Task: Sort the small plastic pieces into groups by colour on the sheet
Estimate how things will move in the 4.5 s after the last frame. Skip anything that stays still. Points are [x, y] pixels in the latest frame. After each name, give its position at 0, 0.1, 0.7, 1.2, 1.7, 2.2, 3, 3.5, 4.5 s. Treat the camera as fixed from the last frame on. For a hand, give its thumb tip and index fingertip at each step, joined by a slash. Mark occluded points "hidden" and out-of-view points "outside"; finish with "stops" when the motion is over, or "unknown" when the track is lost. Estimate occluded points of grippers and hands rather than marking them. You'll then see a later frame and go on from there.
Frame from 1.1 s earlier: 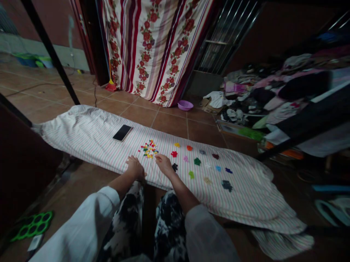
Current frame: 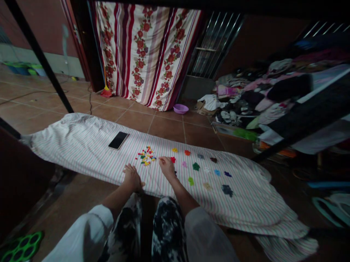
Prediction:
small orange plastic piece: [160, 159] [166, 156] [181, 151] [180, 150] [179, 150] hidden hidden hidden hidden
small orange plastic piece: hidden hidden hidden hidden hidden hidden [148, 164] [150, 164] [182, 149]
right hand: [161, 161]/[158, 159] [166, 158]/[164, 156] [180, 153]/[178, 150] [178, 152]/[176, 147] [177, 151]/[175, 148] [151, 164]/[147, 163] [149, 166]/[147, 167] [151, 166]/[148, 165] [180, 151]/[178, 148]

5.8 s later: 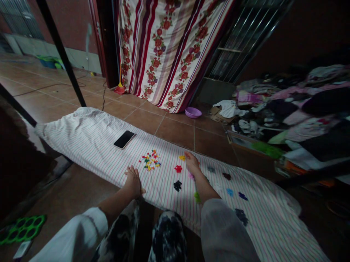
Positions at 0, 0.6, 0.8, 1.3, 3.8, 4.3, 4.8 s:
left hand: [144, 190]/[137, 171] [144, 190]/[138, 171] [148, 189]/[139, 171] [146, 189]/[139, 171] [155, 169]/[150, 158] [153, 169]/[152, 159] [148, 163]/[154, 161]
right hand: [186, 158]/[183, 152] [161, 156]/[154, 152] [157, 155]/[150, 149] [156, 165]/[148, 162] unknown

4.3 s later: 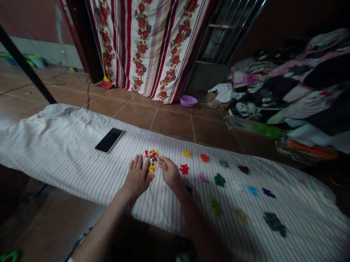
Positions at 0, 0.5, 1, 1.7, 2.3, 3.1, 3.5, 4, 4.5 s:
small orange plastic piece: hidden hidden hidden hidden hidden [159, 154] [157, 156] [166, 160] [204, 160]
left hand: [151, 174]/[148, 159] [143, 167]/[151, 163] [146, 161]/[152, 156] [144, 163]/[151, 162] stops
right hand: [162, 163]/[156, 157] [164, 168]/[155, 162] [164, 166]/[157, 161] [165, 167]/[158, 160] [162, 160]/[155, 151] [161, 156]/[157, 155] [159, 158]/[157, 157] [168, 163]/[163, 160] [199, 157]/[197, 155]

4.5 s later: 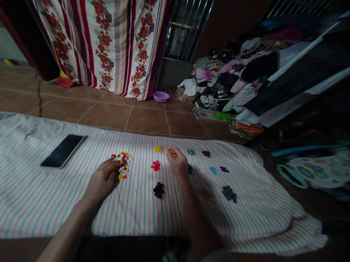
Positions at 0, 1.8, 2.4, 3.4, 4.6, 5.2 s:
small red plastic piece: hidden hidden hidden hidden [122, 157] [139, 155]
right hand: [167, 151]/[166, 149] [150, 156]/[145, 153] [137, 159]/[129, 157] [126, 159]/[122, 160] [124, 157]/[122, 158] [141, 158]/[138, 157]

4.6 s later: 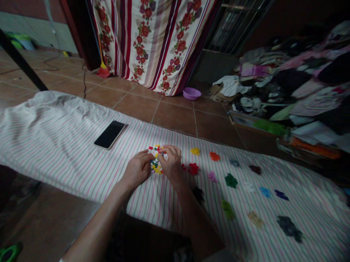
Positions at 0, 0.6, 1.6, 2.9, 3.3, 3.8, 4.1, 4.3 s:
small red plastic piece: [160, 152] [178, 155] [185, 166] hidden hidden hidden hidden hidden
left hand: [147, 163]/[157, 160] [150, 162]/[157, 160] [163, 161]/[167, 158] [163, 156]/[162, 157] [163, 156]/[162, 158] [164, 154]/[165, 156] [169, 157]/[170, 159] [173, 161]/[172, 161]
right hand: [161, 153]/[159, 153] [179, 158]/[176, 157] [186, 167]/[182, 167] [194, 165]/[187, 164] [190, 165]/[183, 164] [189, 164]/[181, 162] [184, 164]/[178, 159] [179, 165]/[175, 157]

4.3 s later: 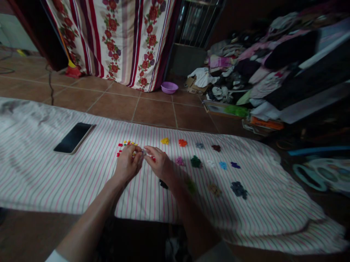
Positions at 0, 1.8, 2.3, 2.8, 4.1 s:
small dark blue plastic piece: [144, 151] [241, 171] [241, 168] [234, 165] hidden
small white plastic piece: hidden [127, 158] [127, 157] [118, 159] hidden
left hand: [140, 153]/[140, 153] [137, 156]/[136, 153] [136, 155]/[134, 152] [126, 151]/[127, 151] [113, 152]/[118, 153]
right hand: [146, 156]/[143, 149] [242, 176]/[240, 171] [245, 173]/[240, 168] [237, 167]/[236, 164] [133, 157]/[131, 158]

